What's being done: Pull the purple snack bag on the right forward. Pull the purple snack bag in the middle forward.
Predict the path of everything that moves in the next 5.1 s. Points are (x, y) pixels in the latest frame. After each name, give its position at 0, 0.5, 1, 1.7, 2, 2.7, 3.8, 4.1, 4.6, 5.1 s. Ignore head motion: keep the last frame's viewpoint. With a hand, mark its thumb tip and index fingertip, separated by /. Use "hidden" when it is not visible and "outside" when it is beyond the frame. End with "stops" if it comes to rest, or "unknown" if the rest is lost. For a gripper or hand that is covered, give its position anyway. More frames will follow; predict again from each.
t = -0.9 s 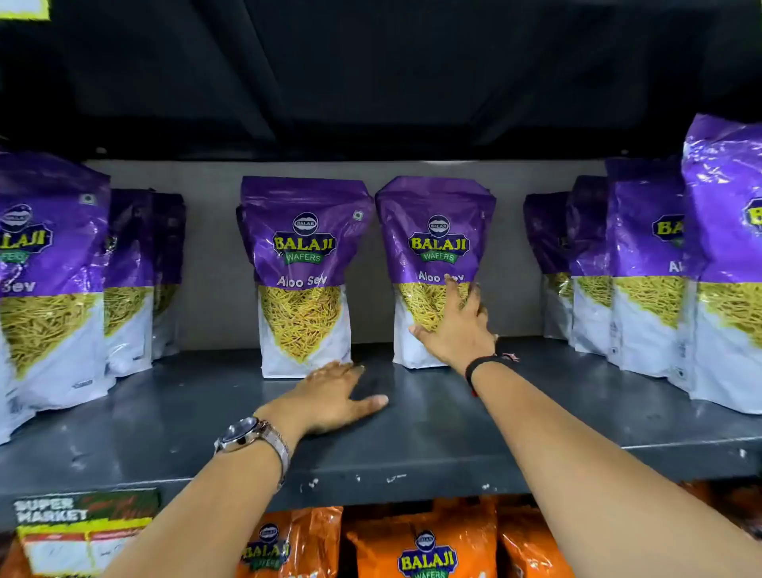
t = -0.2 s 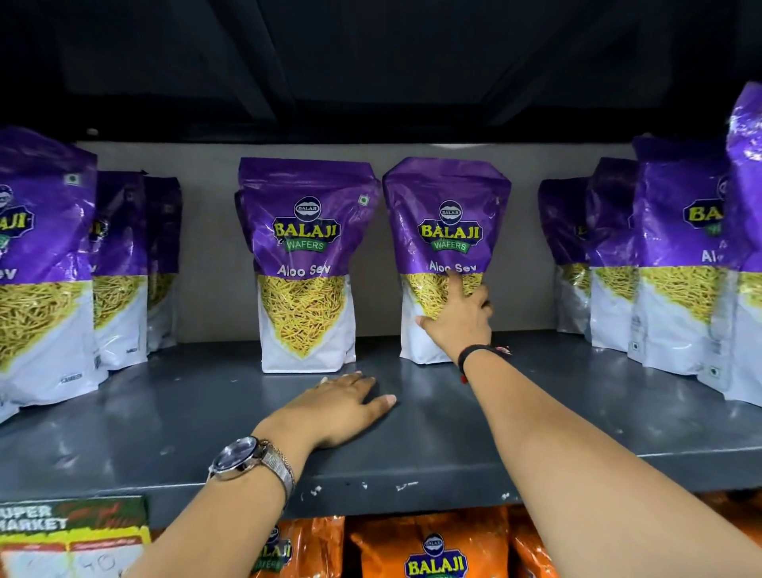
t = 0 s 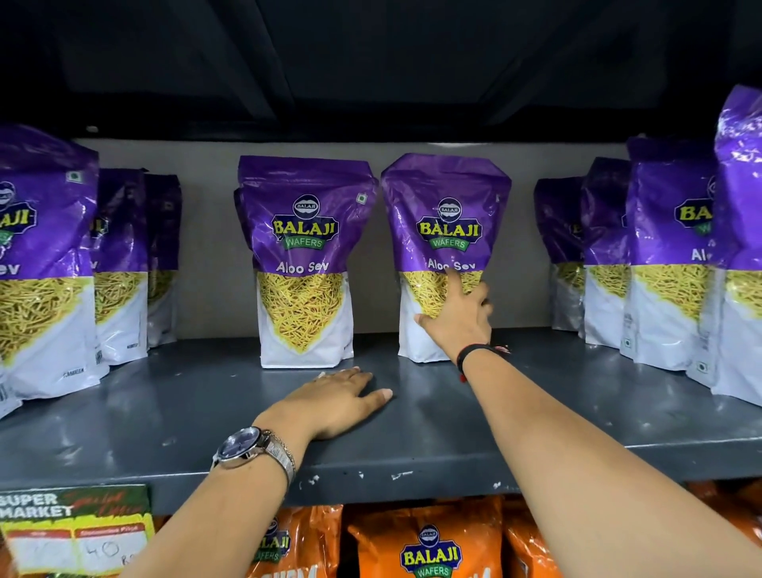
purple Balaji Aloo Sev bag: (445, 259) (457, 259) (477, 260) (506, 262) (513, 262) (519, 260) stops
purple Balaji Aloo Sev bag: (305, 262) (305, 262) (305, 262) (305, 262) (305, 262) (305, 262) (302, 261) (297, 262) (287, 263) (274, 265)
left hand: (390, 392)/(374, 369) (391, 392)/(374, 370) (392, 390)/(375, 370) (392, 390)/(376, 378) (393, 389)/(377, 377) (231, 394)/(217, 390) (221, 396)/(218, 390) (221, 398)/(217, 386) (222, 397)/(218, 383) (216, 396)/(218, 388)
right hand: (419, 314)/(451, 268) (431, 324)/(465, 268) (446, 338)/(487, 272) (461, 356)/(515, 275) (462, 355)/(522, 272) (248, 299)/(279, 242) (267, 318)/(308, 258) (261, 323)/(305, 260) (247, 334)/(298, 258) (225, 356)/(285, 258)

